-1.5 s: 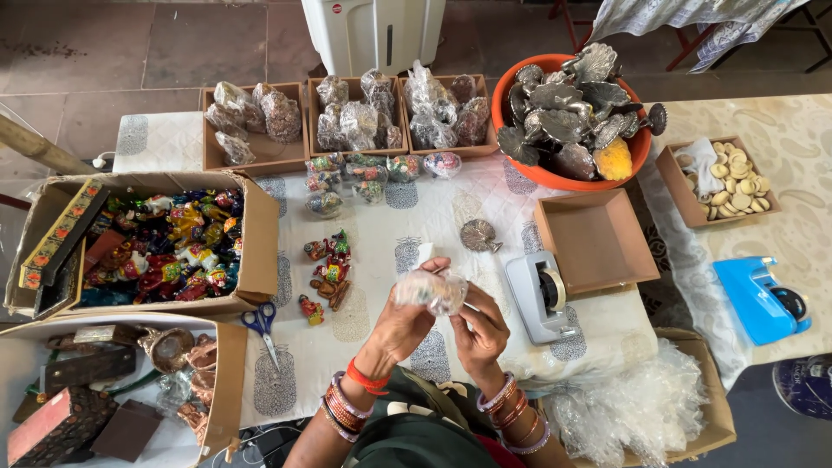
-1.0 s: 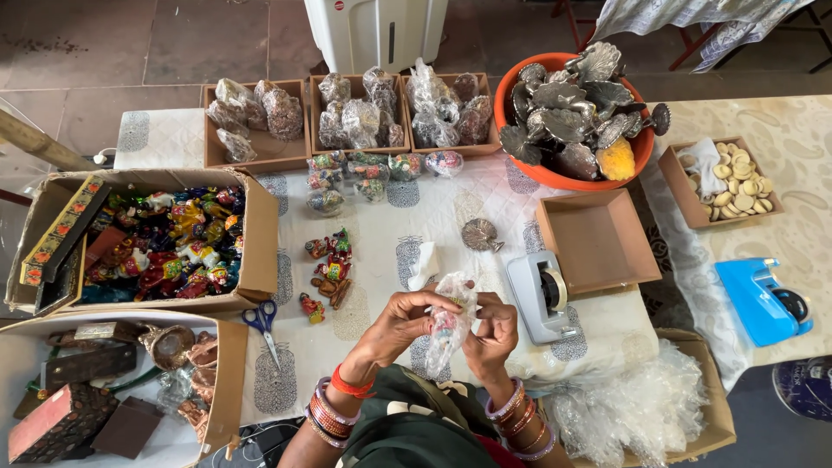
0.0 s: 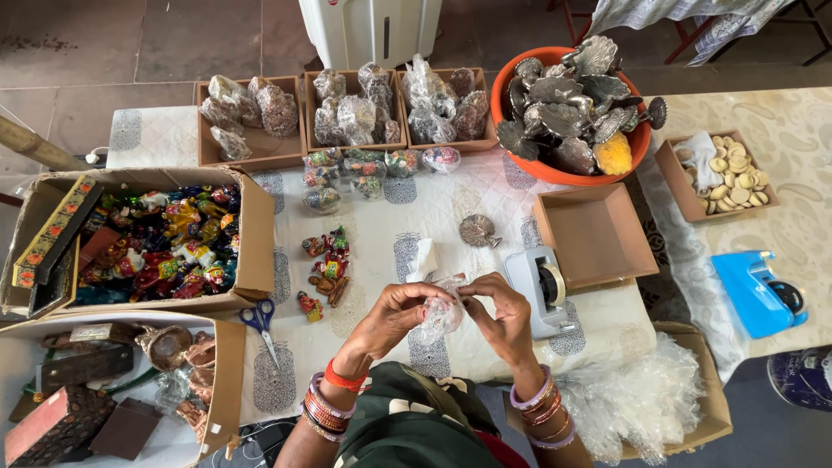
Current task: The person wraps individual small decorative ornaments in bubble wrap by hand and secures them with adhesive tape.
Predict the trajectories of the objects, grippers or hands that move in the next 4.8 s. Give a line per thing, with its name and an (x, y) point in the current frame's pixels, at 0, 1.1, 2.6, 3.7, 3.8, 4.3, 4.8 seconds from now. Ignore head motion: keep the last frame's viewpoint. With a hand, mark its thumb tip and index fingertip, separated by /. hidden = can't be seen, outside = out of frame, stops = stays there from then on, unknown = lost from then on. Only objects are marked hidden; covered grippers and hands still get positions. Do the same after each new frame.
colorful ornament in bubble wrap: (439, 311) (440, 292) (443, 276) (465, 301) (466, 301) (459, 293) (466, 299)
left hand: (429, 312)/(447, 300) (432, 291)/(442, 280) (440, 290)/(437, 264) (435, 311)/(444, 294) (434, 314)/(447, 294) (434, 306)/(437, 286) (441, 315)/(450, 282)
right hand: (465, 302)/(465, 288) (457, 288)/(454, 273) (448, 293)/(449, 274) (471, 334)/(493, 282) (465, 331)/(478, 290) (468, 336)/(481, 318) (503, 307)/(498, 293)

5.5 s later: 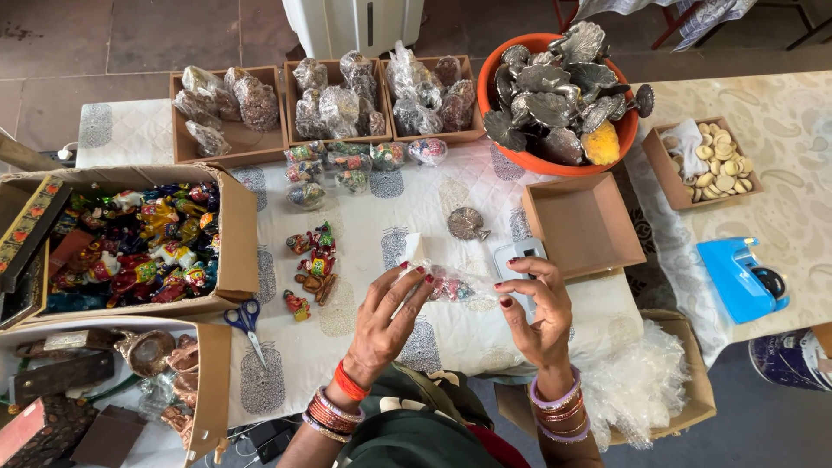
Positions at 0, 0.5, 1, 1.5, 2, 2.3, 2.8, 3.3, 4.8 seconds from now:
colorful ornament in bubble wrap: (451, 287) (453, 283) (458, 282) (464, 286) (461, 292) (460, 294) (460, 300) (466, 305) (452, 295)
left hand: (412, 301)/(428, 279) (415, 297)/(433, 282) (416, 296)/(437, 272) (429, 305)/(442, 260) (431, 307)/(457, 279) (429, 312)/(469, 283) (431, 318)/(467, 297) (431, 320)/(466, 310) (427, 313)/(462, 297)
right hand: (501, 300)/(503, 288) (493, 299)/(496, 286) (497, 299)/(498, 293) (494, 301)/(494, 299) (489, 296)/(494, 298) (489, 298)/(488, 291) (494, 284)/(493, 277) (487, 306)/(484, 302) (501, 280)/(475, 266)

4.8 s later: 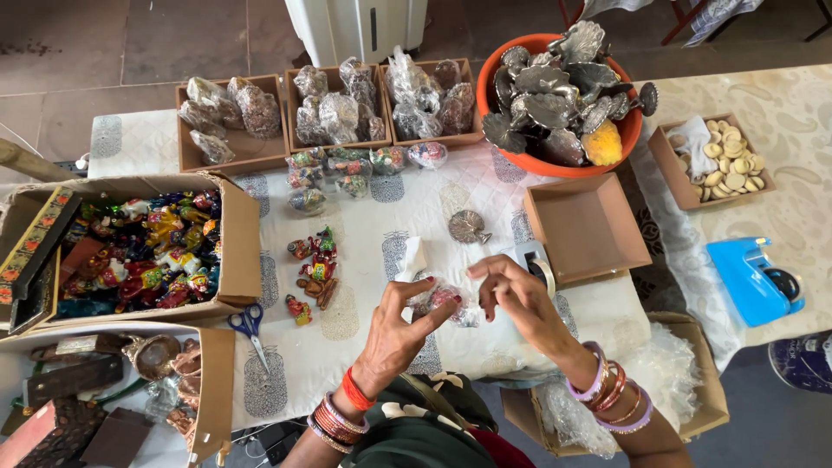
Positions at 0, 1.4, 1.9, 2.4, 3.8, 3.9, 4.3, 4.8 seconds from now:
left hand: (422, 320)/(456, 304) (458, 310)/(462, 309) (454, 295)/(455, 298) (439, 285)/(444, 288) (452, 328)/(422, 284) (453, 324)/(422, 283) (456, 319)/(427, 280) (459, 319)/(429, 281)
right hand: (494, 286)/(469, 273) (473, 310)/(468, 305) (478, 317)/(464, 314) (491, 317)/(489, 304) (480, 320)/(474, 316) (477, 318)/(470, 312) (477, 311)/(467, 305) (469, 307)/(460, 301)

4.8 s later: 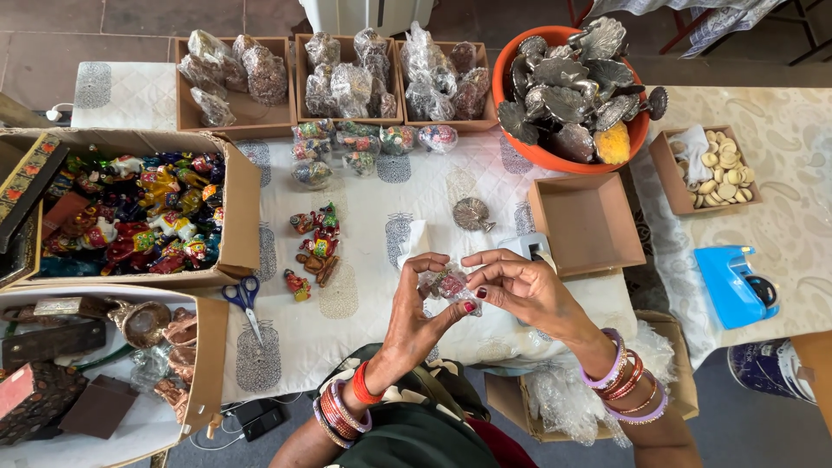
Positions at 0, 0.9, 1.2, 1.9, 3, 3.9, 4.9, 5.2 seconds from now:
colorful ornament in bubble wrap: (450, 285) (460, 296) (471, 308) (445, 283) (466, 256) (466, 253) (463, 252) (448, 250)
left hand: (470, 306)/(442, 266) (477, 324)/(453, 290) (490, 353)/(480, 322) (445, 294)/(432, 269) (443, 283)/(432, 269) (438, 279)/(436, 265) (439, 272)/(423, 262) (439, 279)/(429, 240)
right hand: (482, 295)/(472, 289) (477, 309)/(467, 286) (495, 327)/(463, 283) (482, 309)/(469, 255) (491, 258)/(474, 242) (488, 256)/(482, 249) (487, 251)/(470, 238) (461, 256)/(460, 248)

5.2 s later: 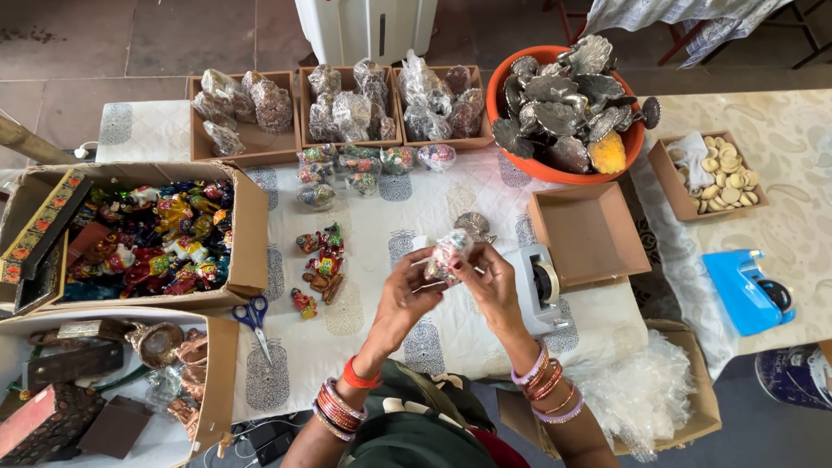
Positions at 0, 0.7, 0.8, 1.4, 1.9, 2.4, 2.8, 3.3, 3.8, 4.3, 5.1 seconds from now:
left hand: (439, 286)/(429, 249) (430, 270)/(431, 253) (431, 274)/(433, 260) (431, 280)/(440, 269) (438, 293)/(458, 285) (428, 285)/(450, 281) (435, 281)/(440, 271) (455, 292)/(451, 273) (440, 290)/(416, 264) (455, 294)/(441, 260) (446, 289)/(446, 251)
right hand: (460, 262)/(460, 256) (442, 280)/(451, 255) (446, 283)/(451, 259) (451, 293)/(460, 260) (465, 287)/(468, 280) (462, 292)/(462, 282) (474, 282)/(459, 260) (460, 293)/(461, 273) (459, 288)/(475, 265) (456, 303)/(472, 294) (469, 290)/(473, 262)

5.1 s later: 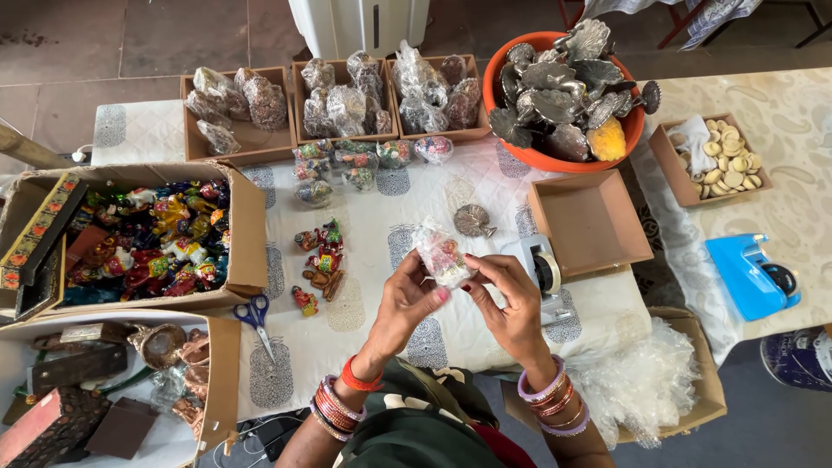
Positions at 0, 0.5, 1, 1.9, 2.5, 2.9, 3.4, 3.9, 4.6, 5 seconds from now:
colorful ornament in bubble wrap: (443, 256) (442, 257) (452, 267) (457, 268) (455, 270) (457, 270) (444, 264) (453, 266) (455, 266) (462, 273)
left hand: (441, 284)/(441, 246) (457, 302)/(440, 244) (450, 301)/(451, 264) (455, 296)/(449, 238) (459, 296)/(454, 242) (461, 299)/(456, 249) (445, 283)/(445, 244) (450, 290)/(445, 252) (452, 294)/(449, 261) (455, 300)/(456, 267)
right hand: (465, 284)/(468, 256) (465, 286)/(465, 267) (485, 274)/(489, 251) (477, 264)/(479, 260) (465, 274)/(467, 255) (468, 272)/(471, 254) (469, 281)/(464, 277) (481, 272)/(477, 268) (495, 268)/(492, 263) (492, 264)/(494, 260)

